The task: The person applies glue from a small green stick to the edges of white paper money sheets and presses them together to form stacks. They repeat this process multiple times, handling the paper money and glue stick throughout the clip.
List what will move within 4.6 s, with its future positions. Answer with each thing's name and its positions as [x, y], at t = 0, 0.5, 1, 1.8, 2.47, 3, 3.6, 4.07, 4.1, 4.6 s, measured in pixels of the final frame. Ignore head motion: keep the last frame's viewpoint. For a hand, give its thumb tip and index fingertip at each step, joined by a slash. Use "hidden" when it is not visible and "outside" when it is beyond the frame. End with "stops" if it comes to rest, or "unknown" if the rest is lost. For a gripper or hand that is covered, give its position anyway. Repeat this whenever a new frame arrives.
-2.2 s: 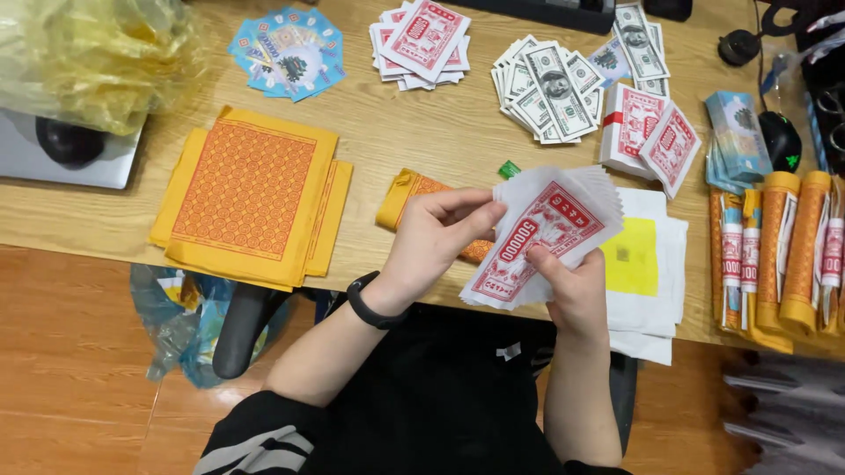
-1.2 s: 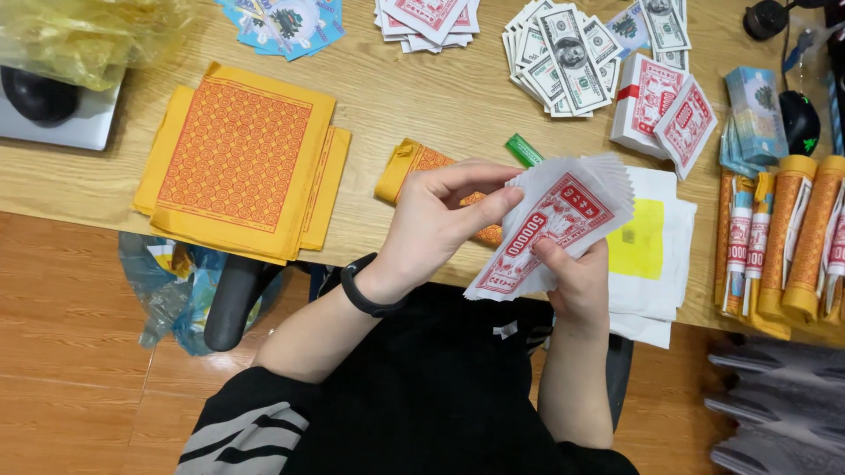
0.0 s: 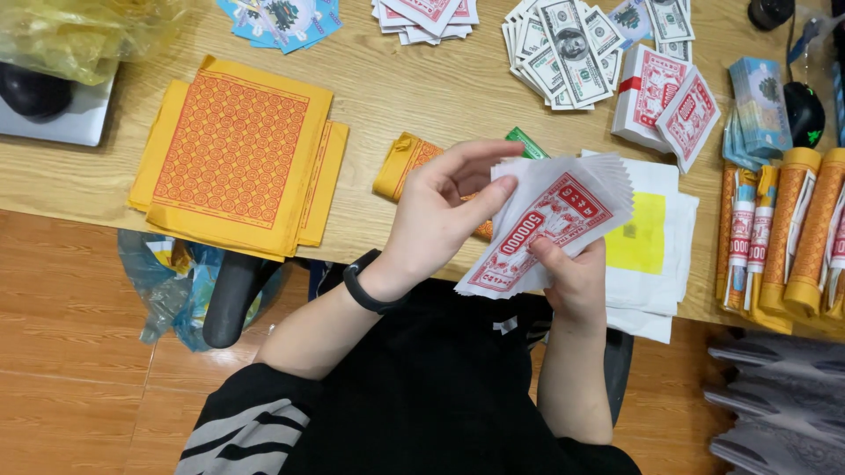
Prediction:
red-and-white paper money stack: [547, 224] [517, 237] [490, 226] [461, 192] [461, 192] [461, 192] [464, 186] [494, 179] [494, 173] [531, 208]
small batch of red-and-white paper money: hidden [548, 231] [610, 176] [513, 70] [424, 4] [457, 0] [450, 12] stops
left hand: [514, 181]/[519, 145] [508, 231]/[530, 213] [491, 207]/[502, 190] [480, 73]/[486, 66] [433, 3]/outside [457, 10]/[453, 21] [469, 213]/[458, 216] [479, 183]/[458, 202] [480, 179]/[460, 199] [503, 160]/[508, 140]
right hand: [535, 239]/[555, 207] [581, 232]/[548, 210] [629, 173]/[643, 161] [525, 78]/[524, 64] [551, 93]/[555, 70] [533, 111]/[533, 84] [484, 167]/[479, 123] [515, 169]/[530, 98] [521, 172]/[533, 106] [533, 208]/[538, 204]

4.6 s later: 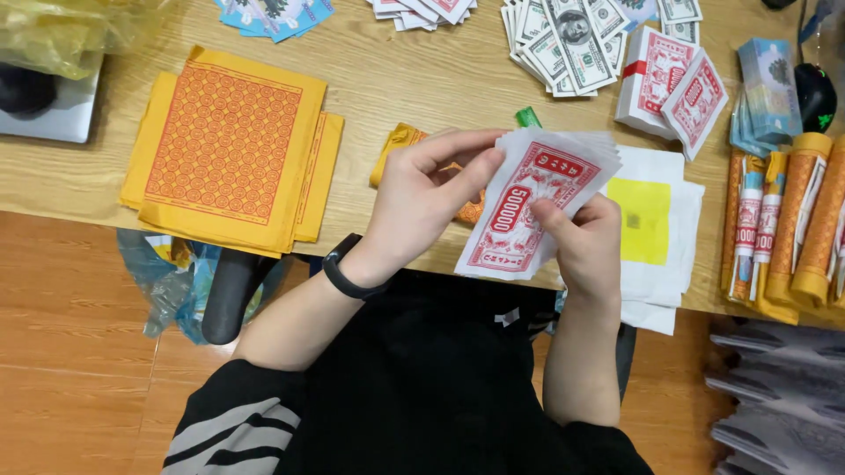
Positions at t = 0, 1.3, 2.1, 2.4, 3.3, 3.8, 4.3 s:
red-and-white paper money stack: [531, 205] [528, 211] [524, 212] [522, 211] [492, 167] [480, 156] [491, 149]
left hand: [501, 157]/[506, 135] [501, 175]/[509, 153] [497, 168]/[503, 161] [497, 179]/[514, 164] [473, 162]/[456, 103] [462, 160]/[461, 140] [468, 155]/[468, 143]
right hand: [534, 204]/[538, 198] [534, 210]/[532, 201] [528, 209]/[525, 206] [523, 210]/[521, 210] unknown

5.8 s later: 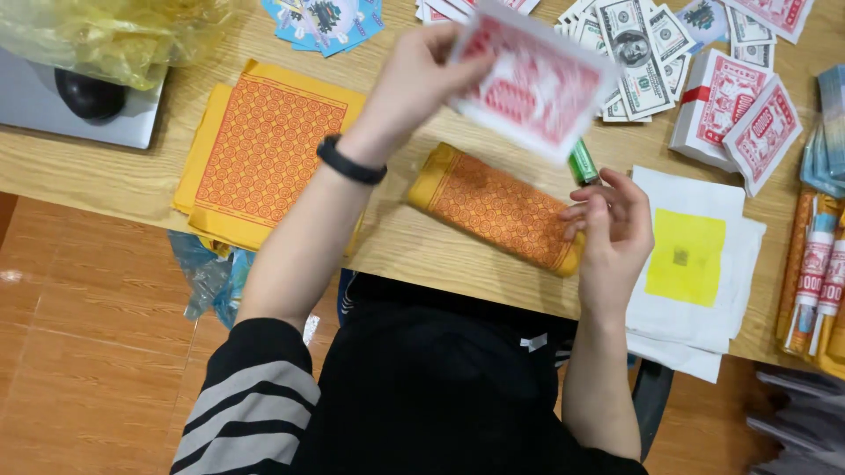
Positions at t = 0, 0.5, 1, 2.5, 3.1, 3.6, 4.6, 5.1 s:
green lighter-like stick: [582, 164] [582, 164] [582, 164] [582, 164] [613, 142] [471, 256] [475, 252] [489, 308]
red-and-white paper money stack: [533, 79] [509, 23] outside outside stops
paper money bundle with red band: [763, 133] [763, 133] [763, 133] [474, 168] [479, 192] [479, 207] [479, 221] [498, 253]
right hand: [597, 196]/[602, 176] [580, 226]/[584, 203] [795, 177]/[800, 160] [612, 141]/[613, 134] [614, 157]/[618, 133] [490, 265]/[484, 249] [474, 274]/[482, 254] [517, 300]/[502, 292]

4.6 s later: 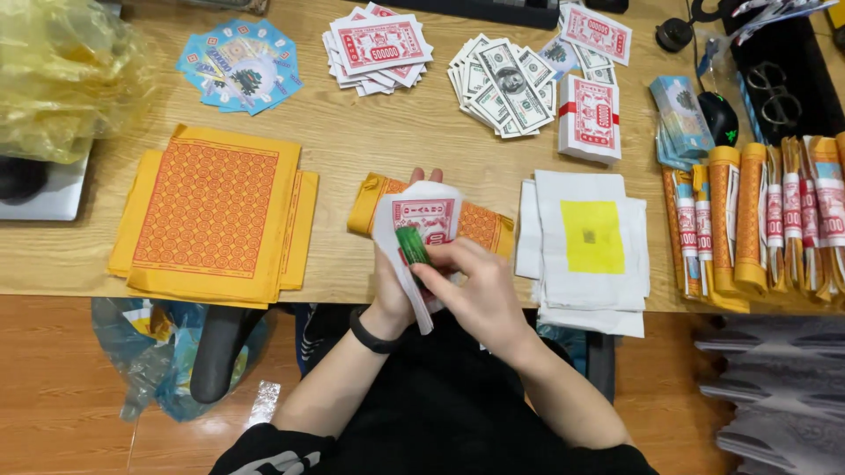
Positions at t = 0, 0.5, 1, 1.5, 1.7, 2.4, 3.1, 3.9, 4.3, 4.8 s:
green lighter-like stick: [413, 248] [431, 284] [435, 262] [440, 249] [458, 283] [439, 275] [422, 236] [417, 264] [428, 259] [430, 274]
paper money bundle with red band: [420, 240] [442, 269] [443, 248] [459, 250] [449, 252] [444, 248] [434, 232] [428, 243] [441, 237] [425, 255]
left hand: [378, 214]/[415, 176] [418, 220]/[472, 205] [402, 216]/[445, 187] [440, 226]/[460, 234] [426, 218]/[456, 222] [406, 200]/[476, 194] [396, 213]/[440, 187] [374, 204]/[445, 180] [387, 195]/[461, 185] [397, 214]/[462, 193]
right hand: [417, 268]/[420, 250] [454, 275]/[439, 270] [440, 286]/[440, 266] [452, 269]/[443, 248] [483, 272]/[462, 265] [447, 294]/[441, 273] [423, 252]/[428, 239] [432, 263]/[422, 253] [428, 272]/[432, 251] [449, 261]/[433, 255]

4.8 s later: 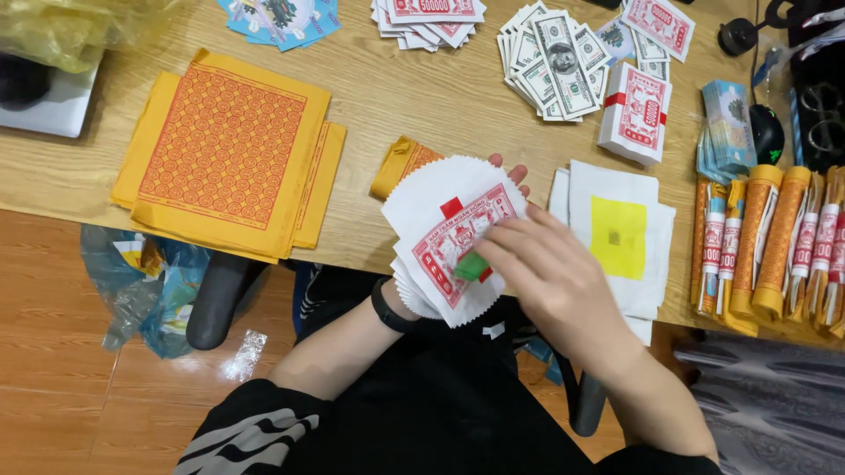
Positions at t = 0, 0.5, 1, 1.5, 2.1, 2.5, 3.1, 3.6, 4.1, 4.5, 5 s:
green lighter-like stick: [471, 265] [471, 219] [463, 224] [495, 171] hidden hidden hidden hidden [519, 153] stops
paper money bundle with red band: [456, 240] [448, 236] [464, 224] [473, 200] [481, 180] [488, 193] [488, 193] [488, 194] [462, 195] [457, 181] [457, 181]
small batch of red-and-white paper money: hidden hidden hidden hidden hidden hidden hidden hidden hidden [492, 213] [505, 190]
left hand: [439, 195]/[513, 182] [449, 184]/[519, 183] [437, 166]/[503, 172] [469, 199]/[462, 187] [453, 183]/[445, 165] [460, 194]/[451, 180] [457, 196]/[451, 182] [455, 196]/[452, 183] [437, 193]/[413, 119] [460, 226]/[472, 203] [466, 200]/[466, 160]
right hand: [493, 254]/[476, 245] [471, 232]/[474, 209] [459, 232]/[462, 206] [487, 180]/[497, 162] [585, 132]/[572, 122] [527, 171]/[550, 118] [561, 148]/[545, 146] [529, 146]/[534, 133] [491, 176]/[498, 138] [499, 208]/[500, 160] [524, 187]/[531, 175]

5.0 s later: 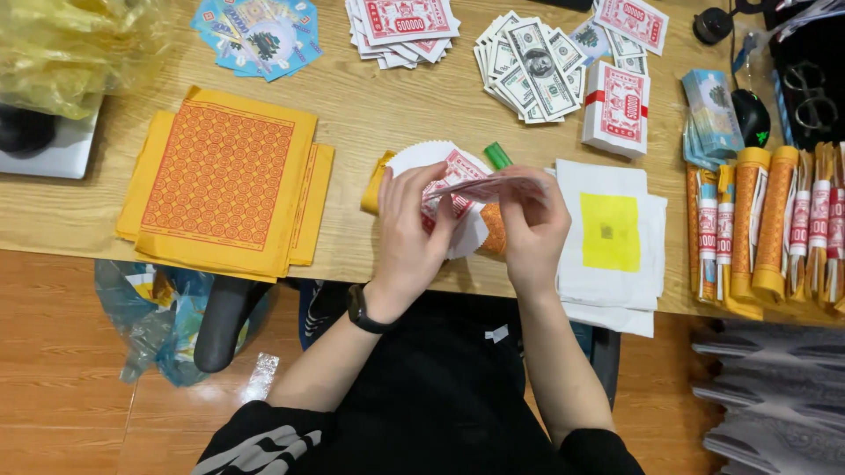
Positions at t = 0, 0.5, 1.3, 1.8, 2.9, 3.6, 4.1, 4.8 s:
small batch of red-and-white paper money: [486, 189] [480, 190] [413, 38] [400, 48] stops
small batch of red-and-white paper money: hidden hidden hidden hidden hidden [446, 167] [455, 209] [479, 192]
left hand: [451, 202]/[446, 163] [448, 198]/[452, 186] [432, 50]/[433, 47] [447, 217]/[446, 216] [440, 224]/[445, 225] [446, 209]/[450, 200] [459, 162]/[465, 167] [474, 225]/[490, 206]
right hand: [506, 185]/[511, 172] [491, 193]/[498, 176] [561, 197]/[579, 173] [475, 141]/[460, 136] [461, 141]/[429, 138] [463, 170]/[442, 118] [479, 180]/[453, 122] [481, 150]/[479, 80]

